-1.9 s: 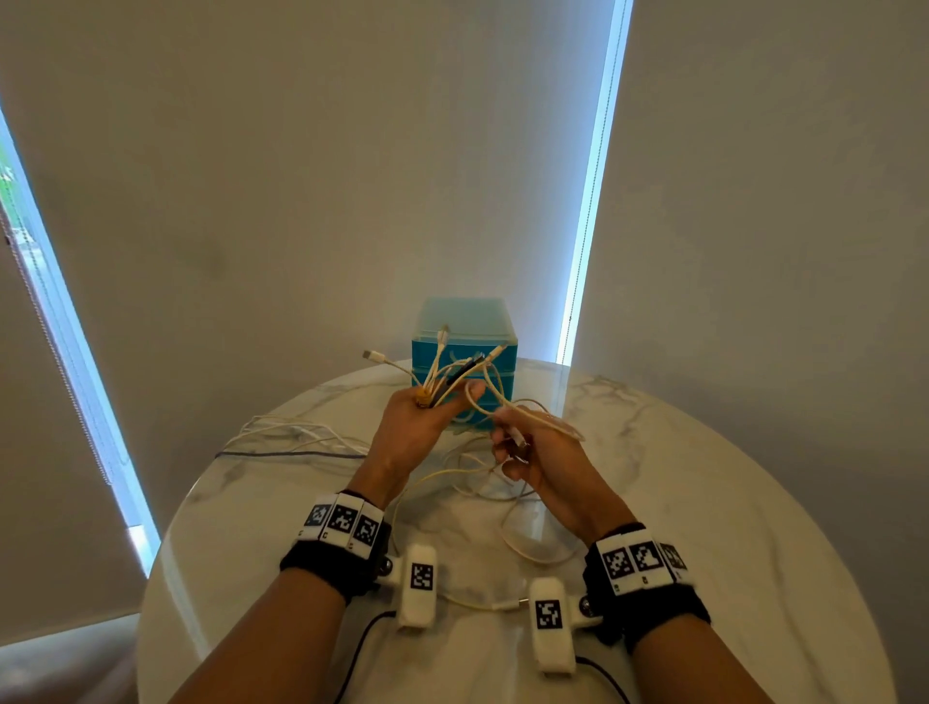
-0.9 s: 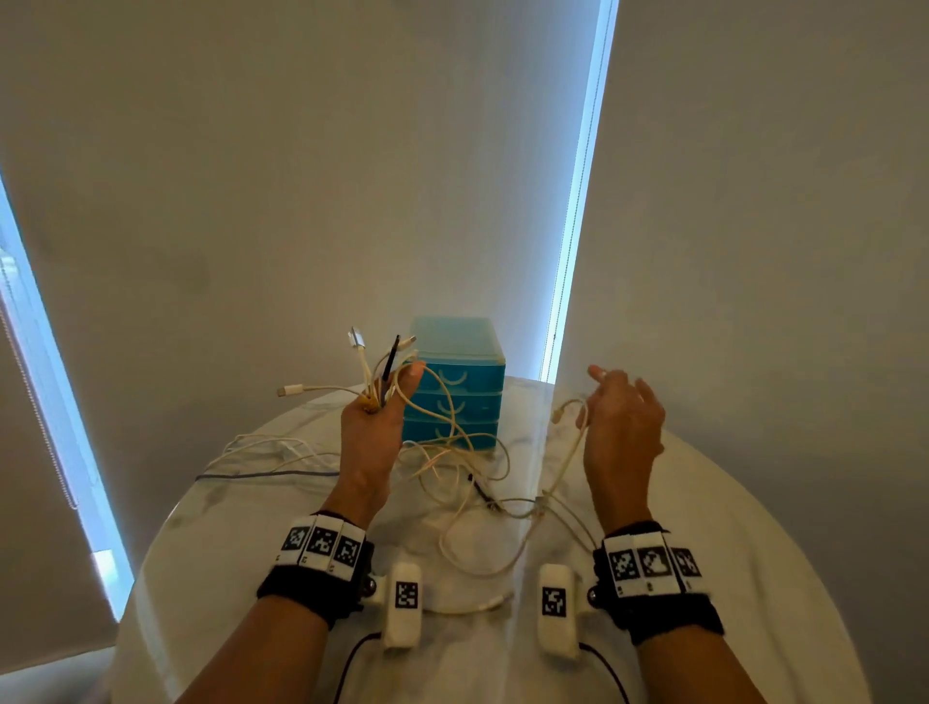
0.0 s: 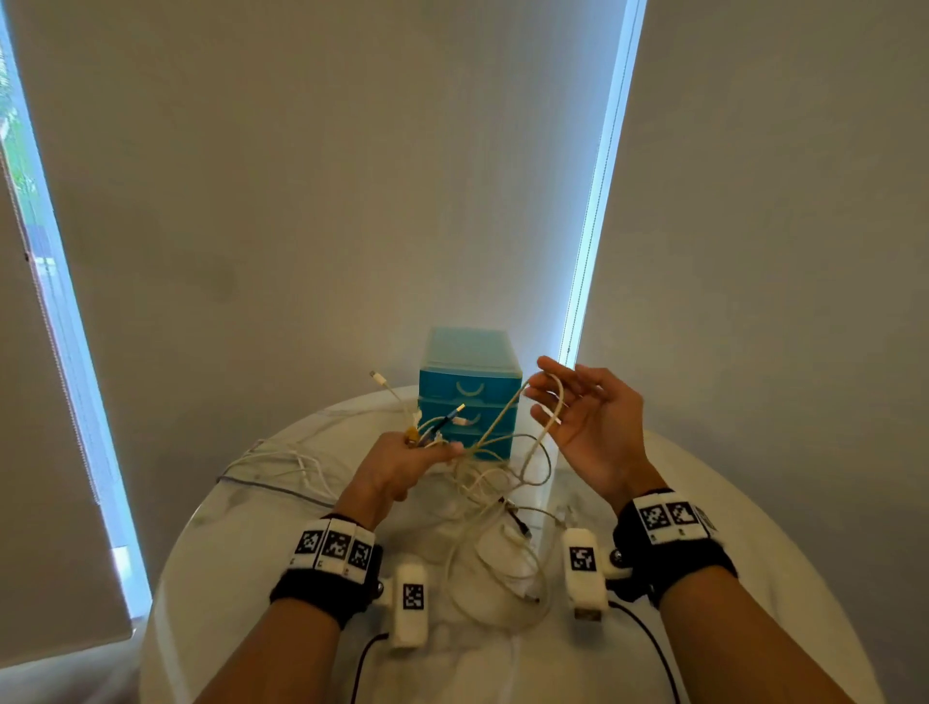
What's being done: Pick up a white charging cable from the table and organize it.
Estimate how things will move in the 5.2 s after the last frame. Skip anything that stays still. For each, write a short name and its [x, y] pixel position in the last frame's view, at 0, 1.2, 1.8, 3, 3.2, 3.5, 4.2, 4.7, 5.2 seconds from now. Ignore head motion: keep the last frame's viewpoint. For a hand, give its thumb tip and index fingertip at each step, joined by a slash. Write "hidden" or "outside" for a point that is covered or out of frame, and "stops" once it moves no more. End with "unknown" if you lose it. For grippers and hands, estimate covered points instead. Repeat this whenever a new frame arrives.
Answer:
bundle of cables: [420, 435] [452, 450] [405, 413] [456, 432] [457, 432] [455, 420] [369, 393] [425, 417] [438, 428]
white charging cable: [530, 386] [500, 522] [503, 464] [447, 525] [448, 529] [448, 526] [497, 425] [465, 502] [531, 419]
left hand: [459, 441]/[445, 453] [491, 470]/[469, 484] [441, 400]/[450, 415] [487, 426]/[483, 459] [487, 424]/[479, 462] [480, 414]/[478, 446] [383, 368]/[398, 398] [477, 409]/[468, 434] [484, 415]/[485, 439]
right hand: [572, 375]/[537, 361] [537, 423]/[500, 434] [542, 432]/[534, 424] [502, 435]/[488, 447] [505, 433]/[497, 436] [507, 431]/[502, 425] [553, 412]/[532, 404] [497, 432]/[509, 421] [564, 376]/[535, 394]

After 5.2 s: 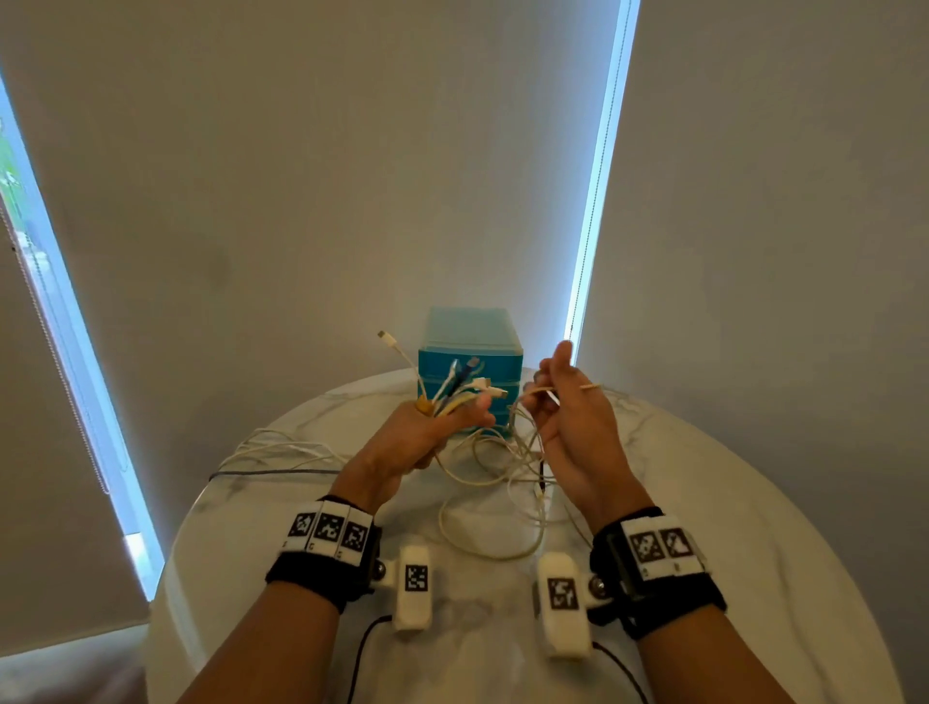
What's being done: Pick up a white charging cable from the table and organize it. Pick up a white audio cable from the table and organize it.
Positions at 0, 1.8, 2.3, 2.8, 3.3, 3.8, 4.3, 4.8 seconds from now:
bundle of cables: [436, 406] [348, 375] [226, 393] [276, 357] [438, 414] [466, 452] [485, 465] [506, 452]
white charging cable: [530, 395] [461, 337] [441, 311] [148, 347] hidden hidden hidden hidden
left hand: [482, 392]/[484, 417] [399, 351]/[390, 364] [246, 373]/[267, 387] [287, 340]/[323, 369] [456, 413]/[442, 448] [477, 465]/[461, 485] [488, 485]/[452, 495] [536, 398]/[500, 463]
right hand: [563, 349]/[534, 369] [501, 303]/[511, 308] [563, 228]/[581, 226] [384, 310]/[366, 302] [438, 379]/[467, 356] [479, 395]/[487, 384] [535, 403]/[500, 405] [526, 405]/[497, 408]

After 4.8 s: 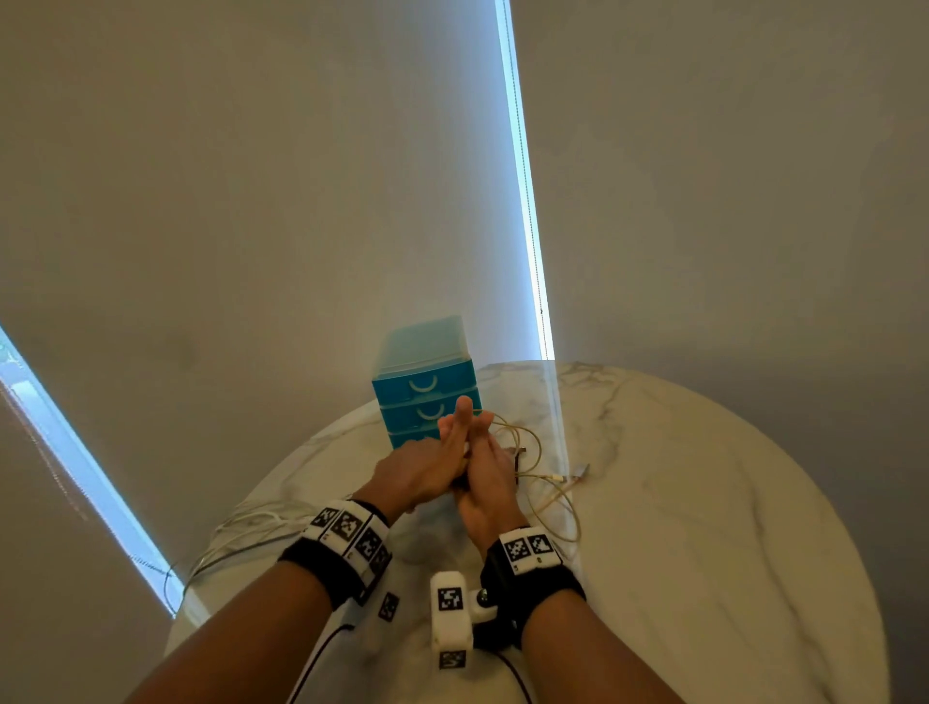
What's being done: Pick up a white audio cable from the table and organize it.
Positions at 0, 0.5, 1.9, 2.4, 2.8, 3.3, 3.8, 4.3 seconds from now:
bundle of cables: [464, 462] [468, 456] [385, 420] [338, 420] [420, 447] [349, 426] [366, 431] [431, 449]
white audio cable with black plug: [525, 443] [525, 443] [459, 440] [453, 423] [497, 395] [406, 396] [486, 346] [488, 350]
left hand: [470, 406]/[467, 472] [467, 453]/[465, 475] [407, 402]/[426, 417] [357, 399]/[381, 403] [450, 438]/[456, 460] [376, 399]/[388, 406] [383, 400]/[410, 408] [477, 464]/[478, 447]
right hand: [473, 412]/[452, 420] [499, 411]/[468, 417] [448, 467]/[433, 465] [480, 416]/[473, 403] [491, 380]/[497, 364] [430, 435]/[466, 407] [498, 373]/[476, 381] [505, 367]/[480, 361]

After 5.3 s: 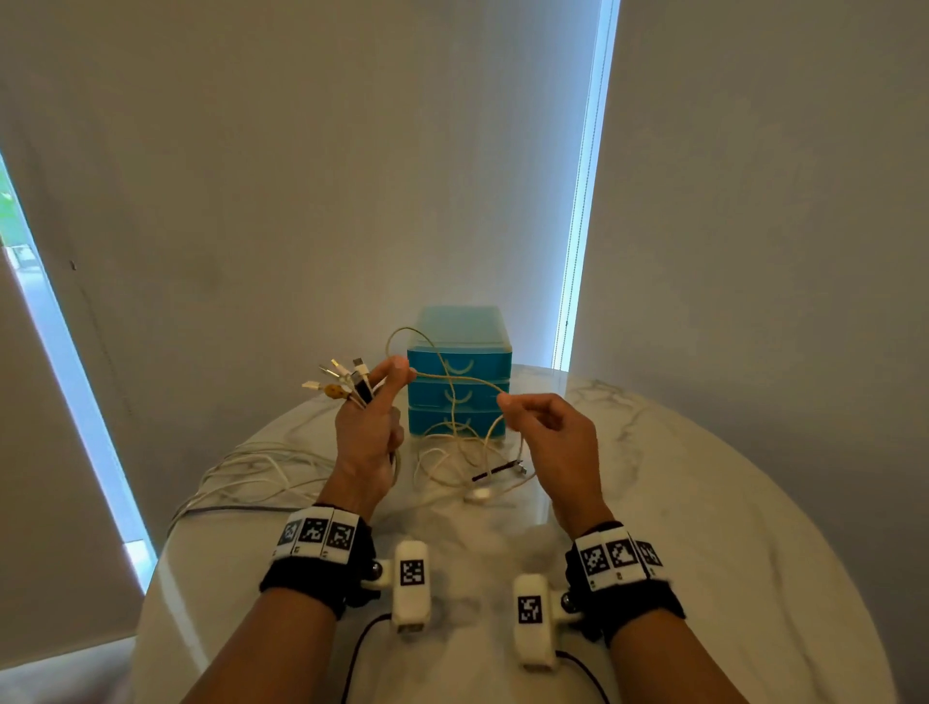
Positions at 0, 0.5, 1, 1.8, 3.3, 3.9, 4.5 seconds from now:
bundle of cables: [357, 393] [428, 404] [407, 396] [423, 371] [495, 416] [548, 398] [463, 411]
white audio cable with black plug: [464, 379] [528, 367] [464, 417] [470, 397] [451, 440] [326, 316] [423, 237]
left hand: [400, 366]/[398, 364] [471, 392]/[474, 402] [456, 384]/[454, 384] [444, 356]/[468, 392] [448, 358]/[425, 441] [316, 302]/[294, 297] [407, 220]/[429, 301]
right hand: [508, 396]/[512, 400] [548, 398]/[541, 409] [471, 399]/[471, 399] [472, 407]/[477, 383] [562, 372]/[532, 385] [509, 376]/[533, 403] [414, 407]/[430, 400]

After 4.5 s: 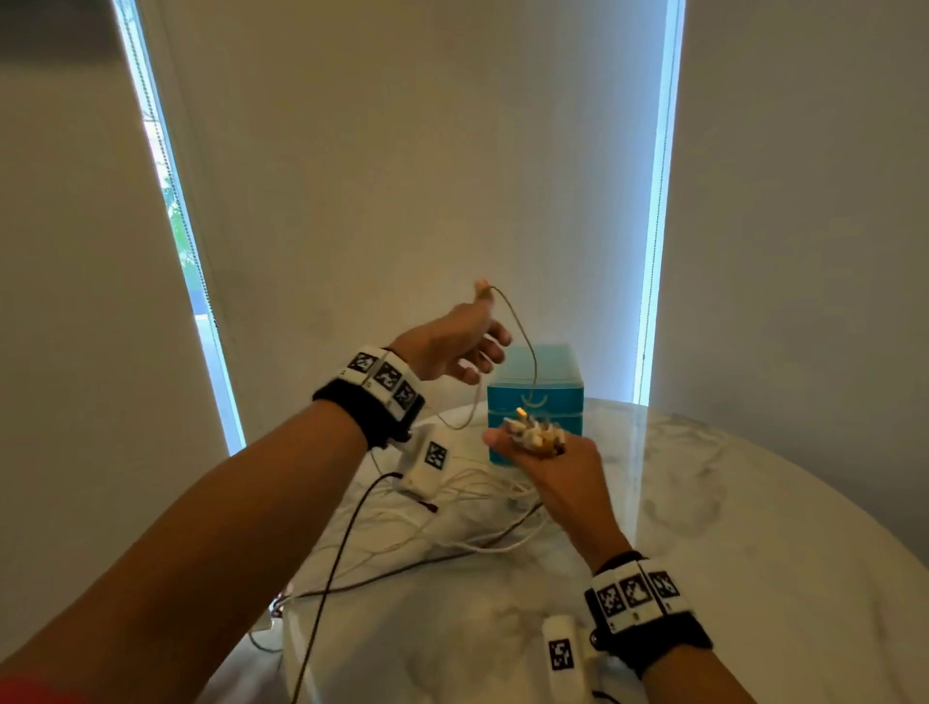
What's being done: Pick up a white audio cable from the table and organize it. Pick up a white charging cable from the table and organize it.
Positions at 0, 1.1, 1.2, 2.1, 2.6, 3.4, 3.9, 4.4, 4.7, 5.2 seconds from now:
bundle of cables: [537, 440] [595, 427] [591, 425] [625, 428] [628, 425] [541, 440] [462, 343] [481, 356] [501, 392] [549, 454]
white audio cable with black plug: [501, 295] [539, 404] [536, 390] [476, 441] [472, 365] hidden hidden hidden hidden hidden
white charging cable: [493, 496] [493, 496] [493, 496] [493, 496] [493, 496] [493, 496] [483, 515] [539, 521] [557, 471] [556, 489]
left hand: [487, 280]/[506, 346] [531, 370]/[526, 392] [528, 345]/[524, 366] [444, 377]/[438, 397] [386, 341]/[385, 347] [529, 462]/[526, 465] [488, 355]/[465, 367] [491, 353]/[489, 385] [517, 389]/[520, 427] [566, 459]/[570, 467]
right hand: [495, 435]/[509, 430] [578, 414]/[559, 427] [566, 412]/[554, 419] [594, 410]/[610, 448] [598, 408]/[616, 438] [567, 381]/[548, 401] [521, 515]/[512, 512] [604, 478]/[612, 481] [555, 453]/[547, 447] [572, 444]/[555, 443]

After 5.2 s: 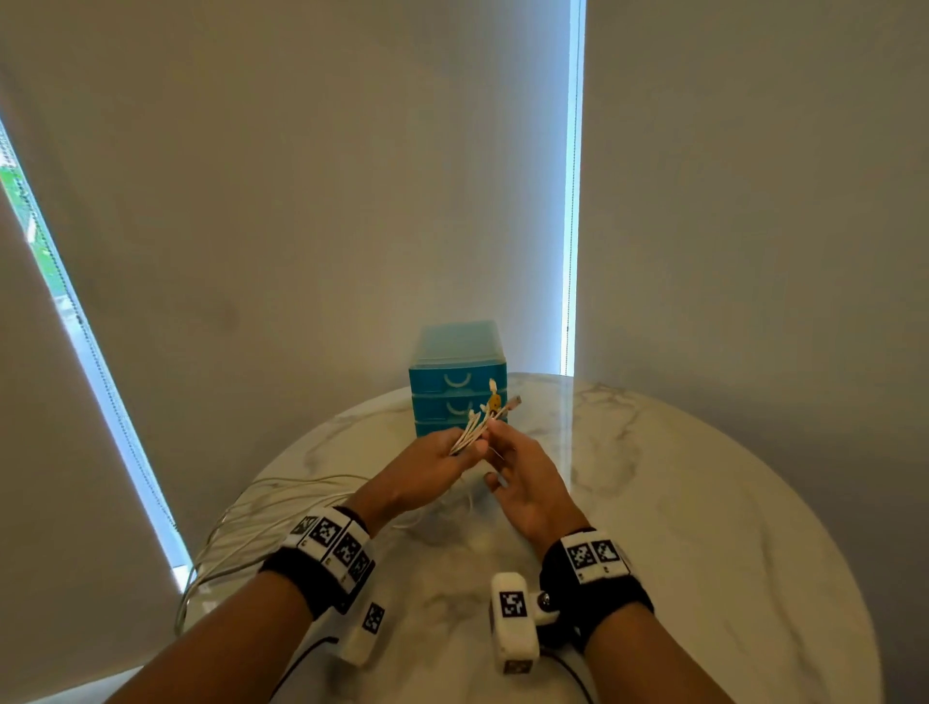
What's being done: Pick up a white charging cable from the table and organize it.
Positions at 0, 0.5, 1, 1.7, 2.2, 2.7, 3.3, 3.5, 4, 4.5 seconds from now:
bundle of cables: [470, 434] [493, 451] [489, 460] [507, 417] [526, 462] [528, 471] [478, 486] [475, 477] [485, 451] [471, 440]
white charging cable: [470, 472] hidden hidden [446, 412] [449, 393] [435, 419] hidden hidden hidden hidden
left hand: [486, 438]/[492, 445] [498, 474]/[507, 449] [458, 393]/[484, 489] [465, 357]/[470, 363] [400, 411]/[391, 413] [338, 357]/[344, 352] [253, 427]/[250, 426] [437, 419]/[441, 422] [419, 497]/[376, 497] [347, 414]/[338, 392]
right hand: [492, 422]/[477, 423] [515, 406]/[471, 423] [538, 371]/[532, 430] [480, 408]/[471, 426] [558, 392]/[549, 399] [566, 410]/[559, 410] [492, 390]/[497, 430] [494, 390]/[515, 437] [564, 380]/[563, 437] [568, 380]/[553, 436]

